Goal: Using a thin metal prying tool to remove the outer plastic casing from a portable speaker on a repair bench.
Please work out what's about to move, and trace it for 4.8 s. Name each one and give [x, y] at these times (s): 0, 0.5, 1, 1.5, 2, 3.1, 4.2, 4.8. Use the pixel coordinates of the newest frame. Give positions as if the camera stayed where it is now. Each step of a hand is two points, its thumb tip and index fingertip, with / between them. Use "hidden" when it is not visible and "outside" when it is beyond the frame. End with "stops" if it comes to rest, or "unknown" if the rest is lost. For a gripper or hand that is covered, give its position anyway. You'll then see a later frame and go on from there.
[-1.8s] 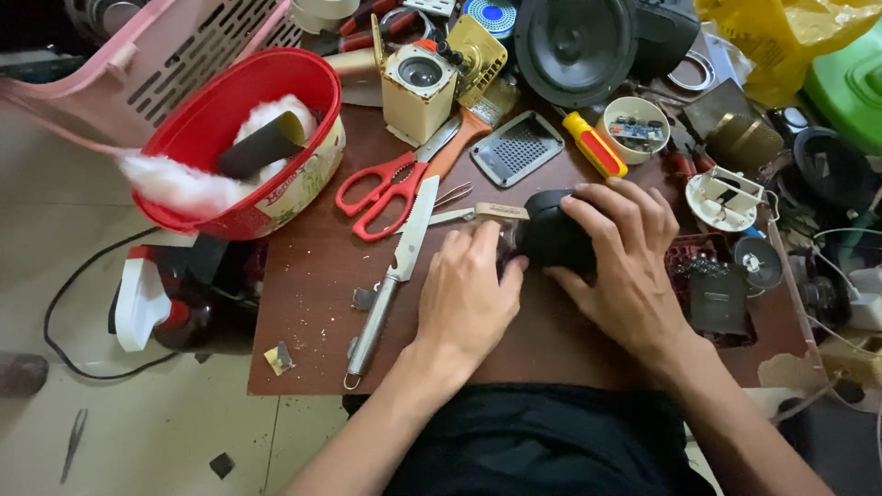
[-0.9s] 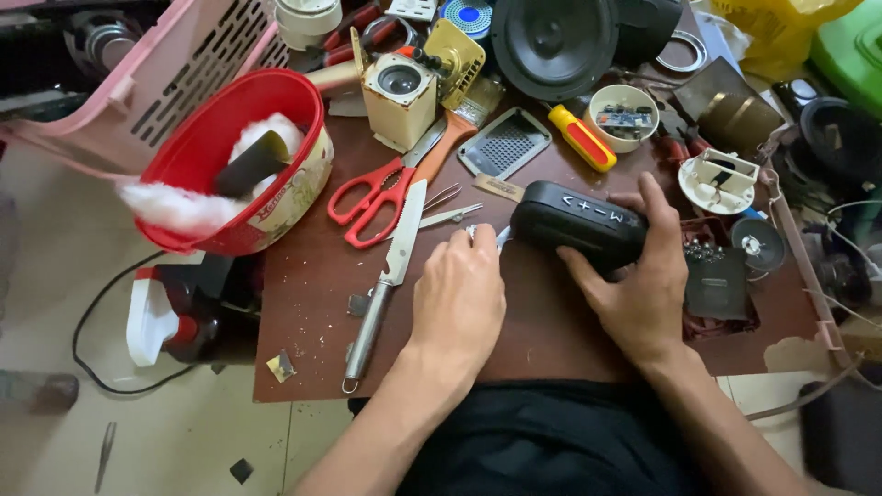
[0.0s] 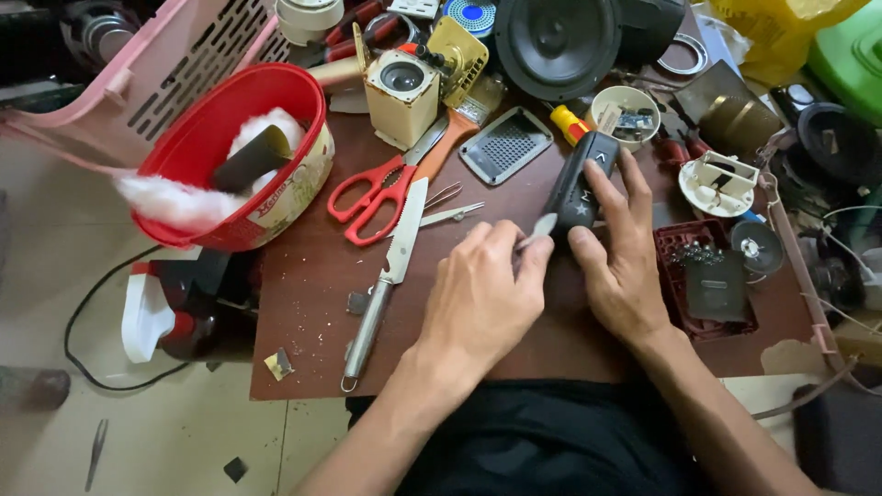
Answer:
black portable speaker: [580, 186] [585, 184] [567, 193] [569, 184] [587, 173] [548, 184] [555, 174] [550, 167]
thin metal prying tool with looped handle: [537, 230] [554, 210] [541, 205] [549, 158] [552, 215] hidden [510, 215] [506, 217]
left hand: [543, 241]/[522, 253] [549, 223]/[535, 224] [538, 226]/[532, 229] [549, 177]/[546, 187] [551, 235]/[534, 252] [530, 266]/[529, 283] [506, 235]/[494, 242] [497, 230]/[486, 241]
right hand: [572, 228]/[586, 163] [575, 215]/[633, 138] [575, 126]/[570, 136] [595, 105]/[549, 158] [616, 92]/[612, 96] [581, 112]/[576, 114] [549, 139]/[614, 85] [541, 139]/[610, 72]

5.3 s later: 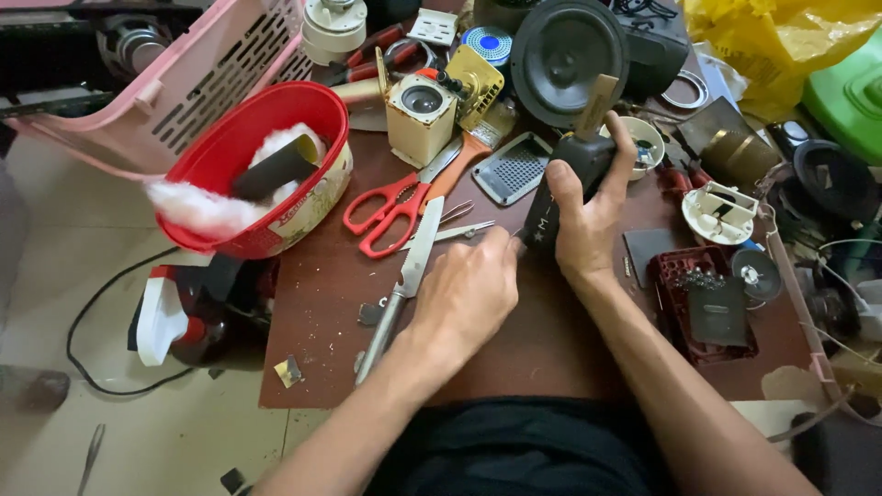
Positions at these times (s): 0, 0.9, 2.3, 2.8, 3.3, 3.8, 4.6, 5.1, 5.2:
black portable speaker: [565, 190] [575, 182] [587, 182] [585, 182] [578, 186] [573, 192] [569, 196] [561, 191] [553, 189]
thin metal prying tool with looped handle: [517, 236] hidden [537, 226] [543, 215] hidden hidden [554, 238] [549, 250] [550, 249]
left hand: [514, 244]/[504, 259] [504, 245]/[504, 241] [525, 236]/[516, 246] [538, 229]/[524, 237] [534, 234]/[532, 235] [532, 245]/[529, 242] [549, 243]/[548, 248] [541, 255]/[533, 265] [531, 265]/[517, 267]
right hand: [558, 158]/[623, 107] [548, 164]/[621, 116] [586, 136]/[629, 118] [595, 138]/[632, 120] [564, 153]/[610, 116] [559, 154]/[595, 119] [546, 169]/[561, 120] [534, 190]/[552, 128] [516, 190]/[553, 128]

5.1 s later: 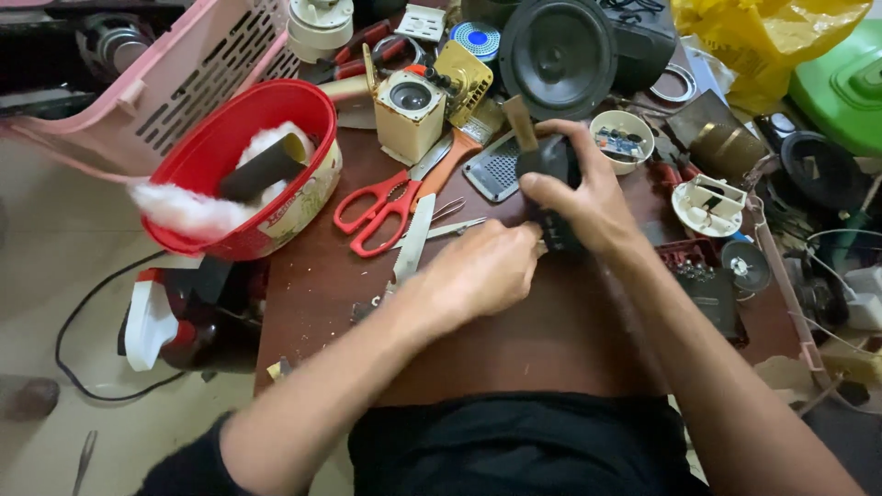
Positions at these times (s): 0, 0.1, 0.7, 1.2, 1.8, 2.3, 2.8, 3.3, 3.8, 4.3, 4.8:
black portable speaker: [551, 186] [543, 184] [564, 191] [557, 188] [574, 162] [581, 189] [571, 171] [585, 185] [591, 182] [580, 186] [573, 174]
thin metal prying tool with looped handle: [540, 245] [541, 244] [548, 238] [541, 233] [550, 234] [558, 235] [551, 226] [544, 218] [548, 221] [550, 224] hidden
left hand: [532, 250]/[525, 261] [522, 261]/[509, 263] [536, 249]/[536, 251] [524, 258]/[522, 257] [528, 236]/[525, 242] [541, 254]/[539, 254] [538, 252]/[530, 264] [538, 231]/[530, 246] [547, 231]/[534, 249] [542, 241]/[527, 245] [521, 248]/[519, 250]
right hand: [525, 185]/[542, 123] [506, 186]/[542, 123] [543, 157]/[572, 110] [530, 153]/[563, 117] [530, 142]/[612, 103] [567, 143]/[595, 110] [538, 151]/[594, 104] [594, 124]/[618, 125] [616, 129]/[620, 134] [590, 137]/[609, 123] [543, 156]/[611, 109]

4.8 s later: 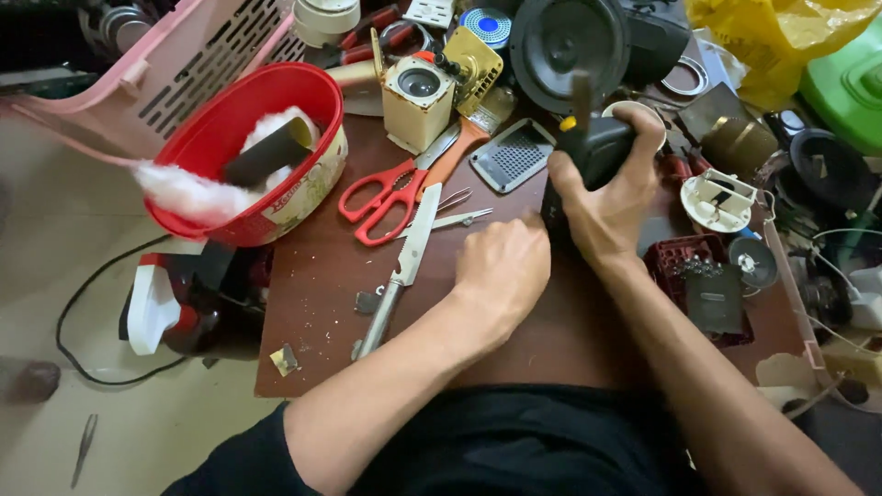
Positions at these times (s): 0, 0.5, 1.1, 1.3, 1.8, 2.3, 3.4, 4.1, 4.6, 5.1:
black portable speaker: [582, 165] [586, 171] [574, 173] [575, 175] [572, 176] [583, 163] [616, 173] [612, 174] [603, 174] [585, 180]
thin metal prying tool with looped handle: hidden hidden [543, 219] [546, 213] hidden hidden [469, 215] stops
steel kitchen knife: [398, 280] [398, 280] [398, 280] [398, 280] [398, 280] [398, 280] [440, 148] [439, 153] [555, 217] [547, 225]
left hand: [526, 240]/[524, 242] [550, 218]/[542, 238] [531, 234]/[530, 224] [526, 235]/[526, 231] [533, 245]/[525, 237] [528, 231]/[523, 226] [455, 205]/[436, 187] [433, 196]/[423, 188] [549, 232]/[528, 244] [535, 246]/[523, 253]
right hand: [552, 146]/[623, 99] [580, 126]/[618, 103] [569, 128]/[606, 103] [573, 125]/[611, 99] [567, 137]/[607, 104] [561, 133]/[624, 101] [675, 121]/[606, 144] [664, 120]/[607, 140] [611, 133]/[618, 118] [602, 138]/[632, 101]

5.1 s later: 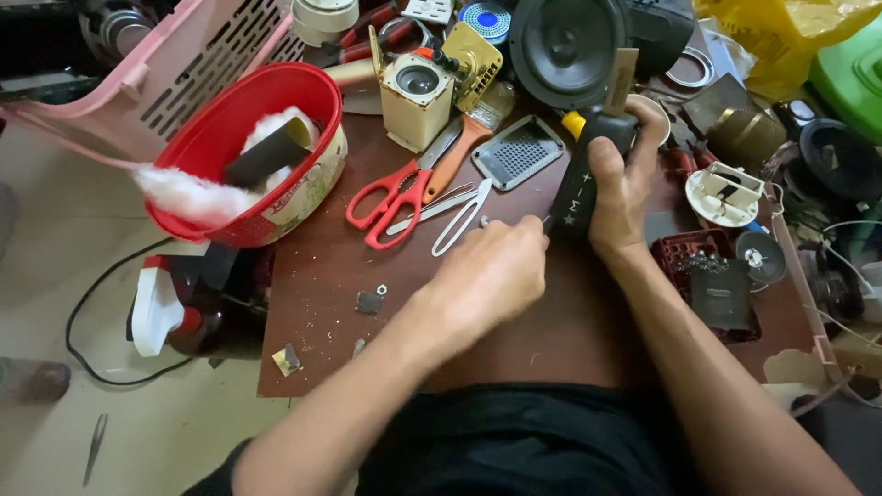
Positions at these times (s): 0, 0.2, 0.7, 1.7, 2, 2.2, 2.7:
black portable speaker: [584, 176] [589, 172] [594, 167] [592, 163] [588, 164] [585, 158] [601, 163]
steel kitchen knife: [546, 223] [550, 218] [487, 285] [494, 303] [553, 201] stops
left hand: [534, 244]/[523, 251] [533, 242]/[528, 243] [542, 224]/[534, 229] [554, 217]/[539, 234] [550, 223]/[534, 221] [540, 219]/[532, 218] [549, 216]/[536, 223]
right hand: [600, 133]/[631, 95] [602, 131]/[623, 99] [613, 114]/[638, 102] [614, 102]/[623, 108] [611, 102]/[624, 107] [607, 96]/[630, 107] [629, 108]/[631, 114]

